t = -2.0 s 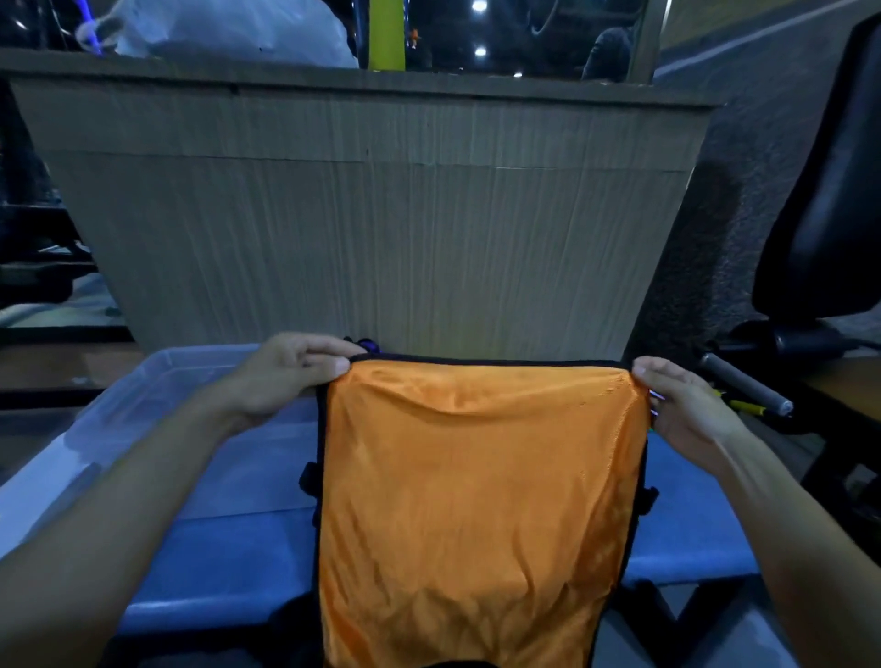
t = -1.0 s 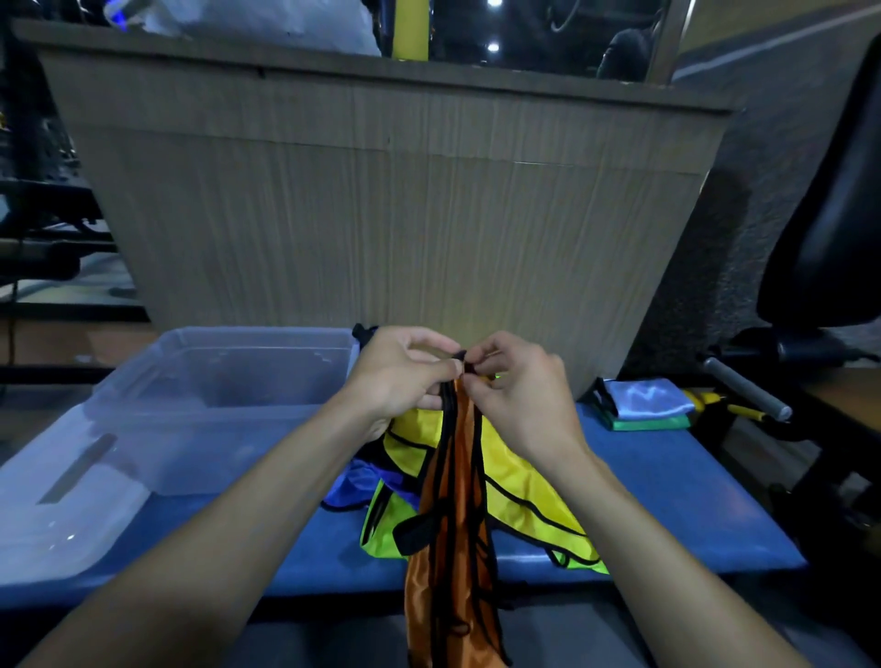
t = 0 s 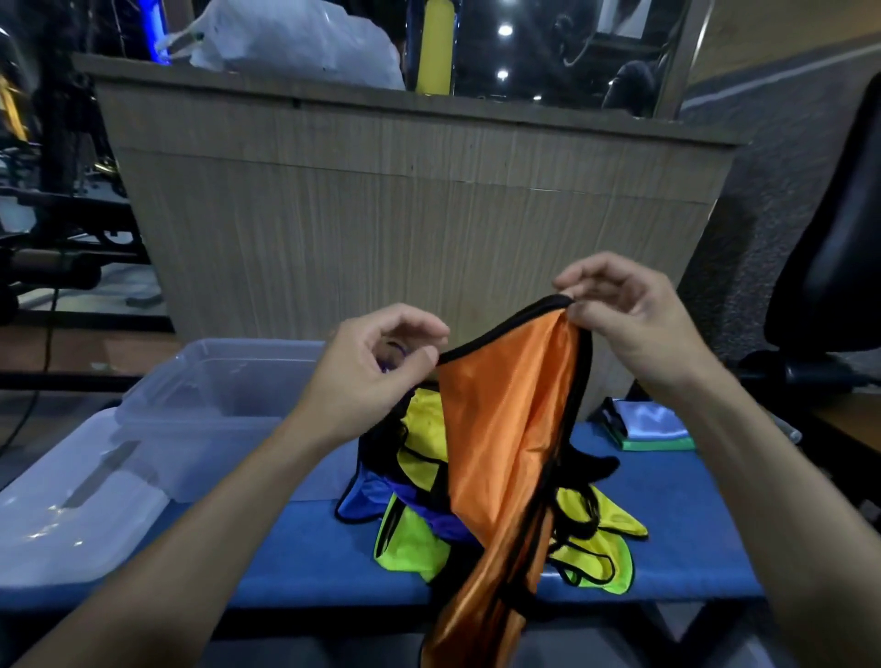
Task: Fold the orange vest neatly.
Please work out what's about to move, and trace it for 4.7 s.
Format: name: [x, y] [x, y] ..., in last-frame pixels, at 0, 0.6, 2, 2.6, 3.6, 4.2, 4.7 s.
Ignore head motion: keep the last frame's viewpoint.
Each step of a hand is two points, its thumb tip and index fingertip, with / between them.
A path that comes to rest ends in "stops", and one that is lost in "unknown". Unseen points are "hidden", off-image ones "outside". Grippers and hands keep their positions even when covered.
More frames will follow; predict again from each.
orange vest with black trim: [507, 461] [541, 483] [511, 486] [500, 468] [636, 405] [526, 481] [553, 488]
left hand: [434, 351]/[443, 335] [504, 375]/[497, 360] [496, 251]/[483, 243] [519, 214]/[498, 245] [510, 338]/[523, 342] [422, 462]/[419, 457] [550, 485]/[553, 478]
right hand: [565, 315]/[556, 288] [577, 300]/[560, 277] [623, 296]/[610, 271] [628, 323]/[615, 297] [553, 295]/[552, 297] [445, 397]/[441, 376] [697, 546]/[691, 499]

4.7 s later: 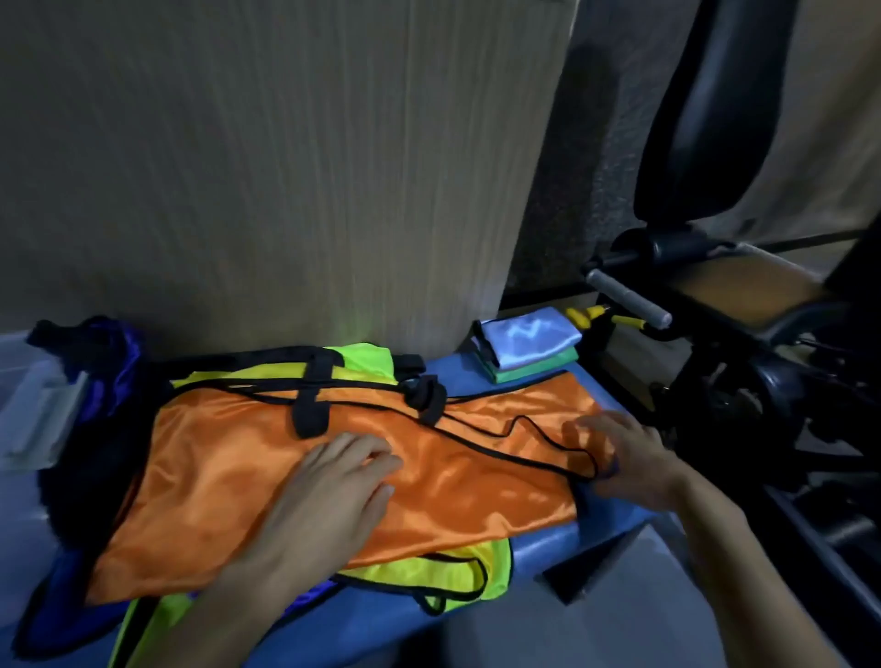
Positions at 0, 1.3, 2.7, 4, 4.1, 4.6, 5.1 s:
orange vest with black trim: [406, 475] [386, 485] [377, 487] [391, 470] stops
left hand: [391, 488]/[400, 468] [437, 379]/[413, 392] [324, 373]/[316, 366] [390, 359]/[384, 351] [411, 361]/[386, 376] [418, 362]/[413, 366] [424, 359]/[416, 361]
right hand: [584, 496]/[574, 432] [580, 361]/[578, 373] [328, 402]/[331, 404] [425, 383]/[421, 377] [429, 384]/[423, 375] [429, 372]/[428, 369] [431, 358]/[430, 343]

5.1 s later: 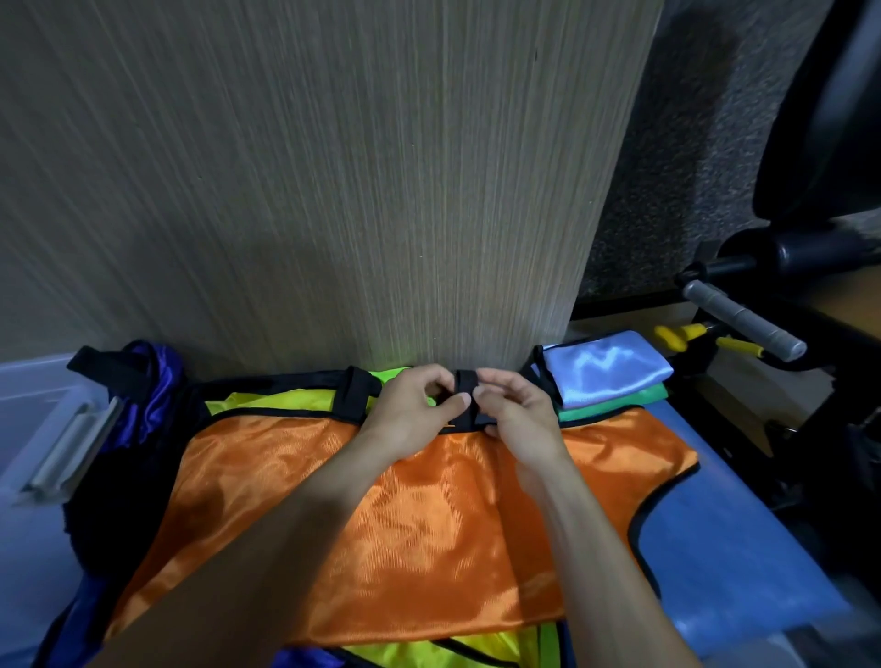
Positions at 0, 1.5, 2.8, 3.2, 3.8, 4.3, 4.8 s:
orange vest with black trim: [420, 523] [420, 529] [404, 527] [400, 527] [401, 526] [377, 533] [283, 550]
left hand: [468, 395]/[459, 398] [482, 426]/[490, 397] [519, 484]/[500, 459] [505, 508]/[497, 461] [496, 503]/[493, 463] [355, 491]/[363, 426] [216, 404]/[252, 416]
right hand: [478, 394]/[477, 376] [688, 408]/[690, 403] [659, 424]/[676, 435] [666, 418]/[680, 431] [673, 412]/[667, 426] [571, 369]/[568, 372] [255, 403]/[259, 389]

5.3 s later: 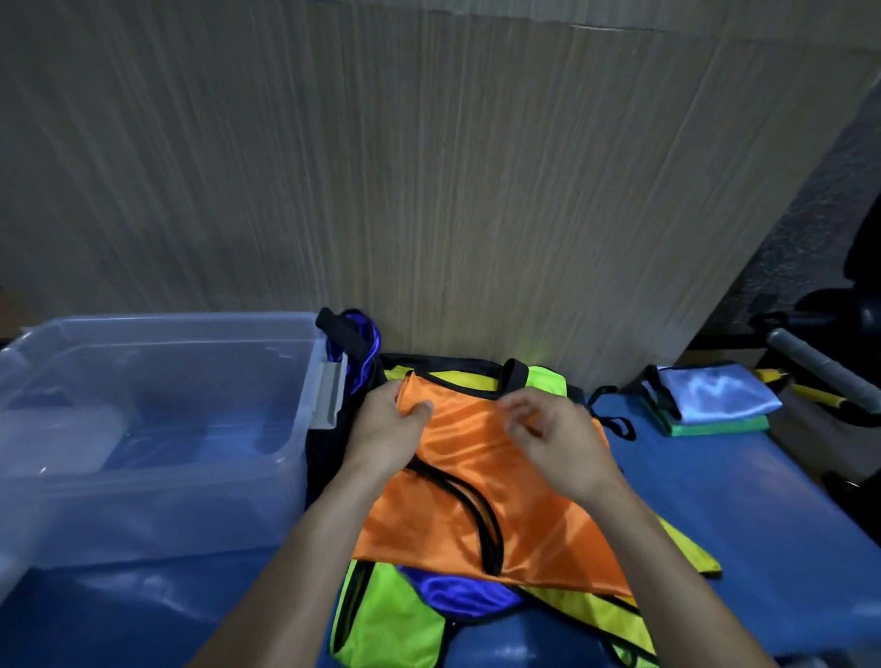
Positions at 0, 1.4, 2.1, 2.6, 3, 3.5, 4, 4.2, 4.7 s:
orange vest with black trim: [482, 496] [490, 488] [475, 485] [476, 483] [488, 501] [494, 493] [503, 497] [496, 495] [491, 494]
left hand: [428, 399]/[424, 410] [553, 494]/[554, 424] [607, 529]/[610, 458] [605, 534]/[597, 444] [553, 449]/[561, 443] [520, 386]/[510, 381] [506, 411]/[527, 401] [507, 435]/[522, 423] [520, 442]/[516, 432]
right hand: [511, 426]/[497, 410] [604, 403]/[595, 400] [614, 399]/[614, 409] [607, 421]/[620, 424] [578, 470]/[583, 467] [600, 471]/[572, 466] [597, 473]/[569, 464] [590, 470]/[570, 467] [573, 464]/[593, 468]

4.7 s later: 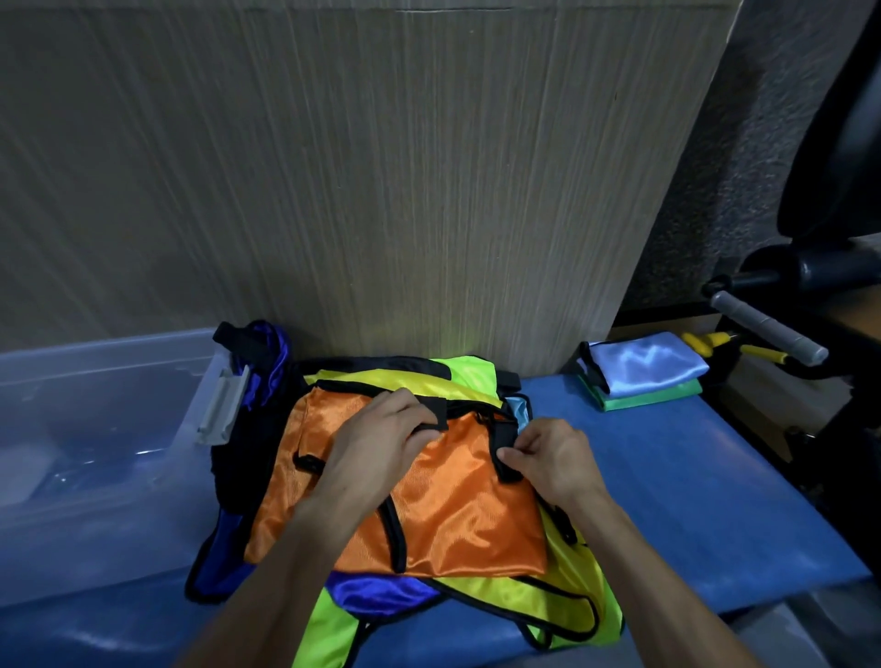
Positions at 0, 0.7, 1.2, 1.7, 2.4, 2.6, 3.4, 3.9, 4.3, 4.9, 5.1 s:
orange vest with black trim: [413, 489] [405, 496] [452, 496] [402, 495] [373, 495] [369, 481] [371, 457] stops
left hand: [436, 434]/[434, 424] [440, 438]/[438, 426] [494, 472]/[483, 427] [418, 453]/[437, 450] [351, 398]/[355, 406] [344, 395]/[352, 398] [342, 377]/[350, 367] [353, 406]/[349, 404] [344, 394]/[343, 386] [336, 405]/[334, 385] [331, 413]/[339, 397]
right hand: [498, 450]/[516, 452] [476, 442]/[501, 439] [526, 422]/[528, 421] [439, 414]/[456, 403] [341, 450]/[346, 404] [364, 486]/[359, 443] [333, 547]/[328, 479] [341, 526]/[328, 477] [336, 535]/[324, 477] [353, 556]/[323, 491] [358, 563]/[327, 498]

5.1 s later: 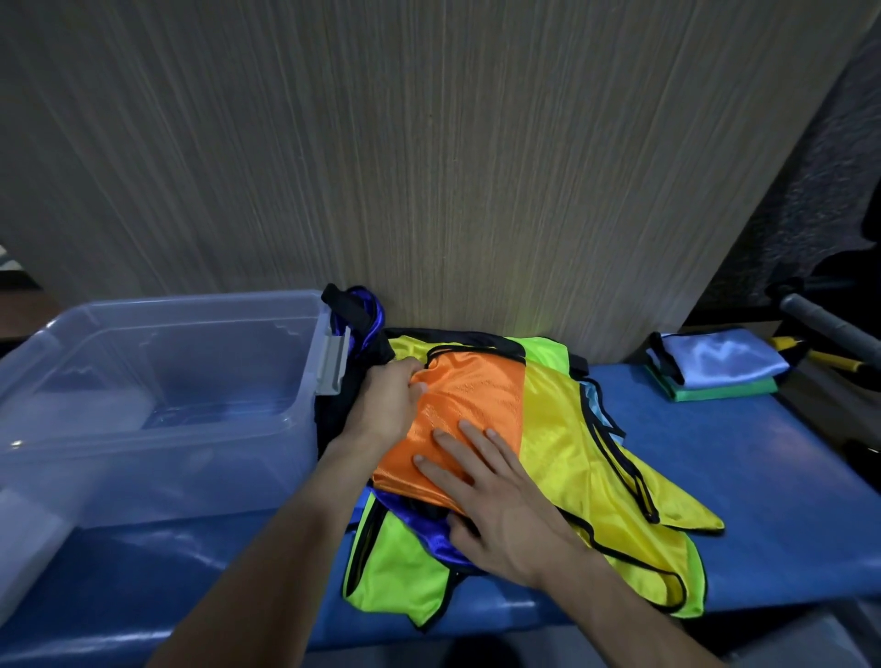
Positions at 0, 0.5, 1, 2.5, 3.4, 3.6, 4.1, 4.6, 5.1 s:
orange vest with black trim: [457, 424] [455, 423] [460, 426] [726, 507] [719, 476] [722, 483] [721, 483] [716, 476] [732, 482]
left hand: [417, 379]/[422, 365] [431, 495]/[435, 461] [385, 465]/[421, 444] [673, 398]/[693, 399] [680, 516]/[654, 489] [665, 500]/[667, 474] [681, 486]/[690, 477] [672, 489]/[672, 491] [665, 487]/[675, 472]
right hand: [449, 517]/[420, 455] [461, 515]/[434, 461] [502, 517]/[475, 476] [806, 422]/[788, 436] [705, 540]/[686, 501] [718, 526]/[713, 516] [739, 462]/[769, 502] [732, 471]/[739, 490] [697, 530]/[670, 500]

